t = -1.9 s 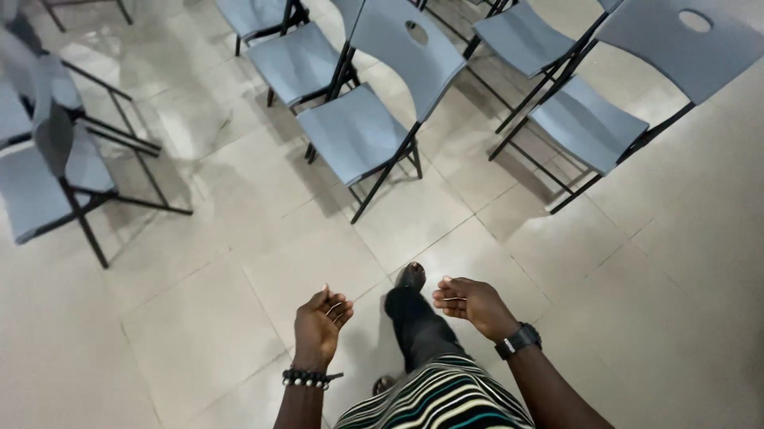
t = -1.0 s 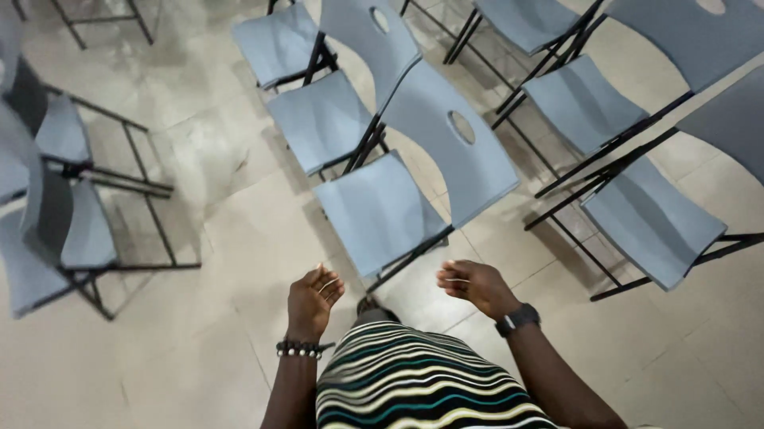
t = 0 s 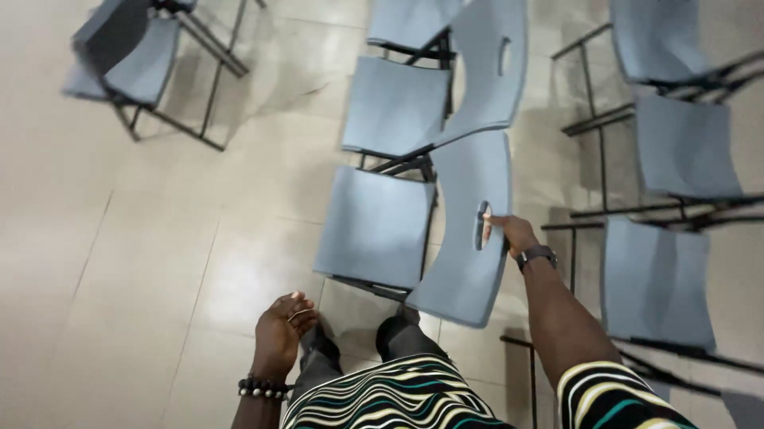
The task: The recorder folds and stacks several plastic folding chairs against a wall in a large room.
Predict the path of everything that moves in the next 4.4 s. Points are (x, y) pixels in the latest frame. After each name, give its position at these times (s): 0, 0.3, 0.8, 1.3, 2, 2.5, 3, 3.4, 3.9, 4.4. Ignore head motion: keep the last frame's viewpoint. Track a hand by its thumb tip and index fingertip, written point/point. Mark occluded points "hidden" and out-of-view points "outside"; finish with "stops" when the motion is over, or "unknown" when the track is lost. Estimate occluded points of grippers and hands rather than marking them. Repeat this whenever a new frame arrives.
grey-blue plastic folding chair: (412, 232) (368, 252) outside outside outside outside outside outside outside outside
left hand: (294, 299)/(303, 300) (306, 374)/(315, 368) outside outside outside outside outside outside outside outside
right hand: (488, 217)/(486, 224) (402, 218)/(414, 218) (306, 395)/(310, 388) outside outside outside outside outside outside outside

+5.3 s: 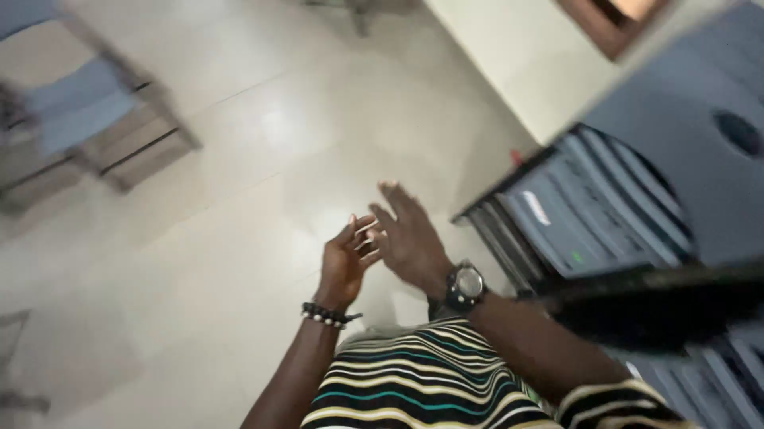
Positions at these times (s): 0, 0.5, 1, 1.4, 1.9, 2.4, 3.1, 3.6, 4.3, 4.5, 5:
grey-blue plastic folding chair: (72, 101) (72, 101) (72, 101) (72, 101) (72, 101) (72, 101) (151, 255) (130, 264) (97, 239) (86, 231) (198, 215)
left hand: (351, 222)/(366, 229) (125, 324)/(182, 274) (50, 324)/(86, 292) (40, 297)/(64, 280) (28, 271)/(40, 264) (37, 402)/(54, 393) (2, 393)/(15, 384) outside (32, 288)/outside (83, 314)/(87, 325) (132, 267)/(138, 262)
right hand: (373, 235)/(375, 206) (166, 315)/(155, 302) (39, 303)/(64, 271) (50, 317)/(58, 313) outside/(5, 271) (87, 221)/(93, 225) (70, 193)/(80, 174) (59, 227)/(75, 201) (56, 230)/(67, 216) (23, 198)/(51, 182) (73, 224)/(134, 205)

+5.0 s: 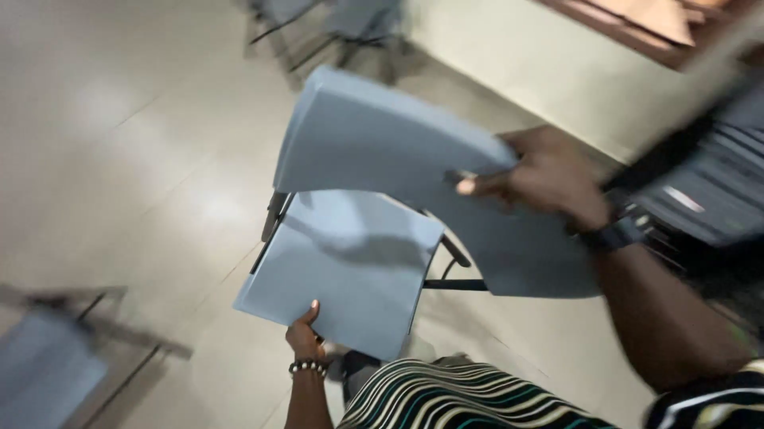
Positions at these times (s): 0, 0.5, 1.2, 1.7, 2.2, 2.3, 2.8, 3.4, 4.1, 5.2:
grey-blue plastic folding chair: (382, 220) (509, 261) (622, 217) (646, 180) (686, 107) (681, 91) (711, 54) (701, 65) (673, 81) (701, 59)
left hand: (317, 303)/(310, 301) (437, 259)/(442, 263) (546, 243)/(529, 251) (554, 232)/(568, 235) (596, 158)/(595, 168) (586, 146)/(583, 159) (581, 69)/(579, 60) (595, 61)/(594, 57) (613, 56)/(596, 41) (542, 150)/(545, 150)
right hand: (463, 183)/(477, 163) (541, 273)/(550, 261) (660, 241)/(663, 234) (704, 197)/(688, 188) (704, 108)/(700, 94) (702, 91)/(707, 75) (759, 104)/outside (714, 143)/(723, 149) (666, 179)/(668, 188) (621, 156)/(606, 169)

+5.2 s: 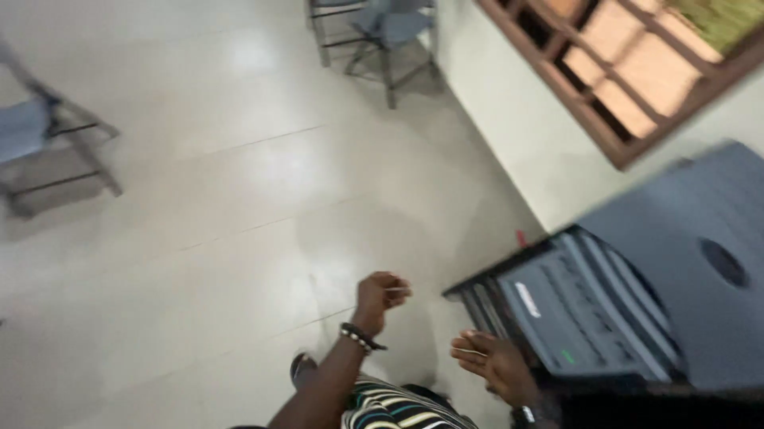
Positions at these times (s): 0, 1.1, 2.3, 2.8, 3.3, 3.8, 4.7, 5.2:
grey-blue plastic folding chair: hidden outside outside outside outside outside outside (40, 269)
left hand: (386, 273)/(393, 277) outside outside outside outside (17, 313)/(23, 318) (90, 229)/(121, 229) (72, 283)/(88, 283)
right hand: (475, 334)/(462, 337) (35, 389)/(47, 395) outside outside outside outside outside outside

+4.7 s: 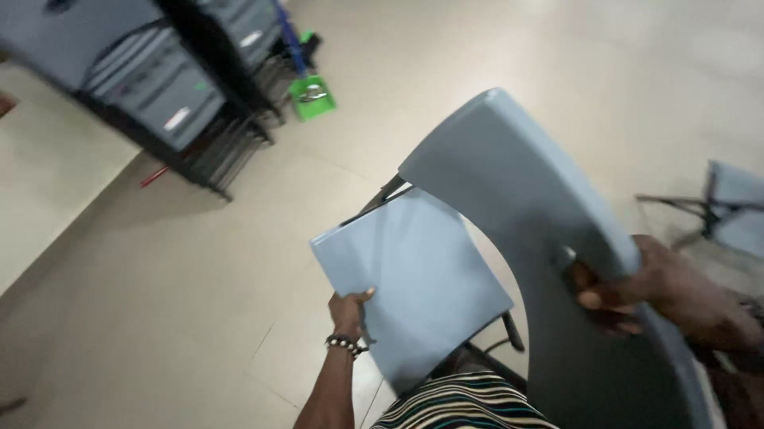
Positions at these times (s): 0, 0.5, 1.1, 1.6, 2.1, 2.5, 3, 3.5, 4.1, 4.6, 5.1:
grey-blue plastic folding chair: (477, 256) (414, 245) (353, 207) (298, 126) (258, 76) (198, 24) (168, 2) outside outside (154, 26) (154, 26)
left hand: (373, 293)/(360, 284) (416, 261)/(413, 265) (356, 236)/(363, 234) (320, 184)/(330, 177) (275, 143)/(285, 135) (184, 144)/(169, 157) (142, 85)/(130, 93) (122, 52)/(104, 69) (109, 48)/(89, 67) (192, 112)/(196, 114) (251, 83)/(255, 92)
right hand: (583, 298)/(588, 279) (495, 276)/(479, 260) (379, 191)/(359, 198) (317, 100)/(304, 109) (260, 57)/(246, 60) (233, 4)/outside (244, 4)/(248, 2) outside (227, 9)/outside (284, 60)/(283, 65) (353, 71)/(350, 78)

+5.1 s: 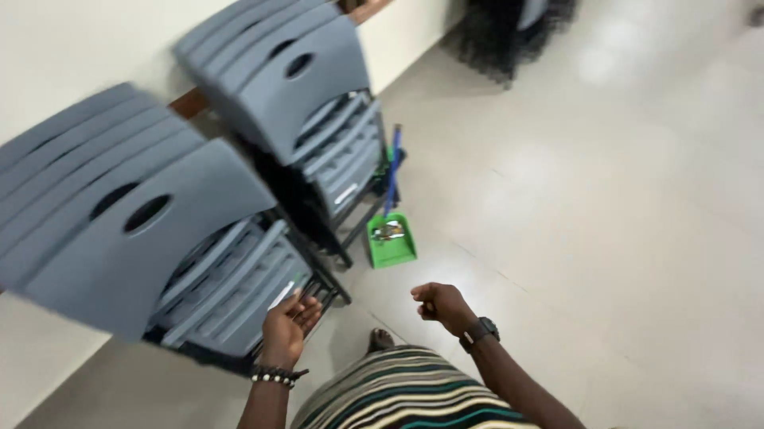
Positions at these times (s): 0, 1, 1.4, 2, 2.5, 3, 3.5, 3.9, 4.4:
left hand: (294, 294)/(297, 307) outside outside outside outside outside outside outside outside
right hand: (420, 293)/(414, 296) outside outside outside outside outside outside outside outside

